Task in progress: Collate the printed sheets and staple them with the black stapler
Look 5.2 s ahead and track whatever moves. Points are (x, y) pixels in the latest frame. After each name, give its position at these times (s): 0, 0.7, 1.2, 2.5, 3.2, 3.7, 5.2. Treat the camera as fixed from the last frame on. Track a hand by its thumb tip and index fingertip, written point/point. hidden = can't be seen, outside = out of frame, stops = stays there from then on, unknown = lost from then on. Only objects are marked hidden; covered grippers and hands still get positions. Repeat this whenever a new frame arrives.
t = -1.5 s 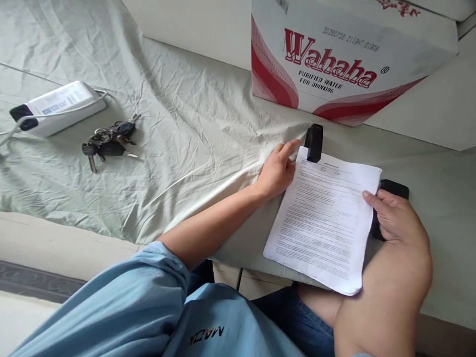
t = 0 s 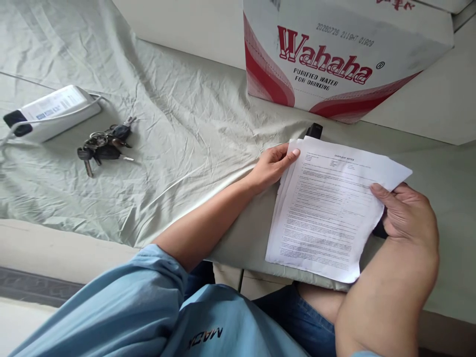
stack of printed white sheets: (331, 208) (330, 204) (327, 201) (324, 203) (318, 205) (317, 205) (317, 157)
left hand: (307, 150)/(292, 165) (291, 134)/(300, 158) (299, 151)/(299, 160) (294, 140)/(304, 154) (297, 143)/(298, 157) (297, 144)/(295, 156) (283, 128)/(285, 140)
right hand: (367, 183)/(372, 180) (369, 180)/(376, 178) (365, 177)/(371, 176) (366, 173)/(375, 175) (353, 175)/(365, 178) (353, 175)/(358, 179) (354, 197)/(351, 200)

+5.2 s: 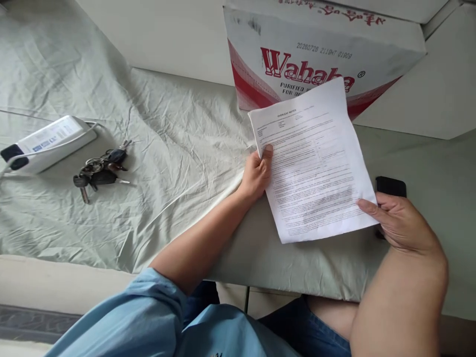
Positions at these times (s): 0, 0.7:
stack of printed white sheets: (312, 164) (318, 214)
left hand: (276, 139)/(280, 150) (306, 169)/(298, 187)
right hand: (353, 202)/(351, 204) (362, 191)/(355, 191)

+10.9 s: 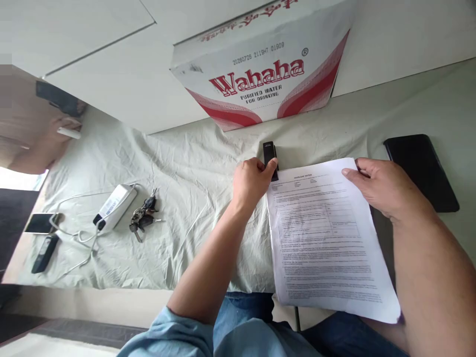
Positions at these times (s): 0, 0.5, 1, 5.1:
stack of printed white sheets: hidden hidden (328, 228) (309, 212)
black stapler: (271, 159) (275, 163) (264, 149) (264, 149)
left hand: (277, 159)/(262, 177) (274, 161)/(263, 162) (260, 157)/(265, 177) (258, 160)/(253, 181)

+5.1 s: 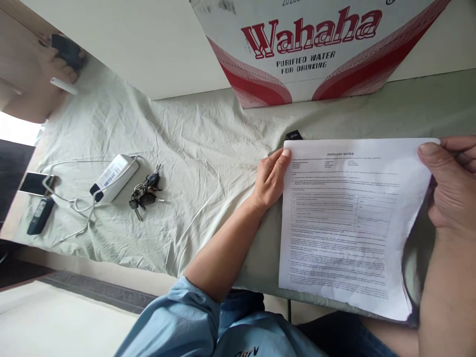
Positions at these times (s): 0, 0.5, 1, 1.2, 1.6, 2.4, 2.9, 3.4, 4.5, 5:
stack of printed white sheets: (351, 224) (349, 224) (378, 271) (379, 266) (381, 270) (377, 271) (382, 267) (376, 268) (360, 260) (355, 228)
black stapler: (294, 136) (294, 136) (303, 155) (304, 154) (306, 154) (306, 151) (306, 151) (307, 151) (310, 148) (311, 131)
left hand: (297, 149)/(277, 174) (285, 146)/(278, 172) (298, 149)/(293, 147) (304, 159)/(308, 145) (303, 163)/(309, 143) (299, 176)/(307, 137) (302, 175)/(309, 137) (304, 177)/(313, 141) (311, 167)/(321, 151) (281, 143)/(301, 161)

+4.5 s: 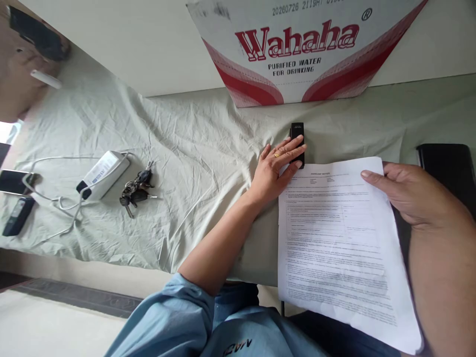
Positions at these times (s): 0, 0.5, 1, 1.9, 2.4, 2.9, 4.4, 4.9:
stack of printed white sheets: (342, 246) (337, 217) (340, 207) (339, 206) (339, 205) (334, 209) (324, 202) (333, 216)
black stapler: (297, 145) (296, 129) (296, 129) (296, 129) (296, 129) (296, 129) hidden hidden
left hand: (299, 163)/(308, 149) (271, 140)/(291, 158) (294, 153)/(273, 166) (278, 144)/(279, 165) (280, 146)/(272, 167) (282, 145)/(279, 167) (285, 141)/(272, 159) (288, 137)/(290, 155)
right hand: (349, 181)/(357, 181) (371, 166)/(377, 169) (373, 160)/(387, 145) (379, 150)/(397, 145) (387, 142)/(411, 146) (377, 143)/(398, 147) unknown

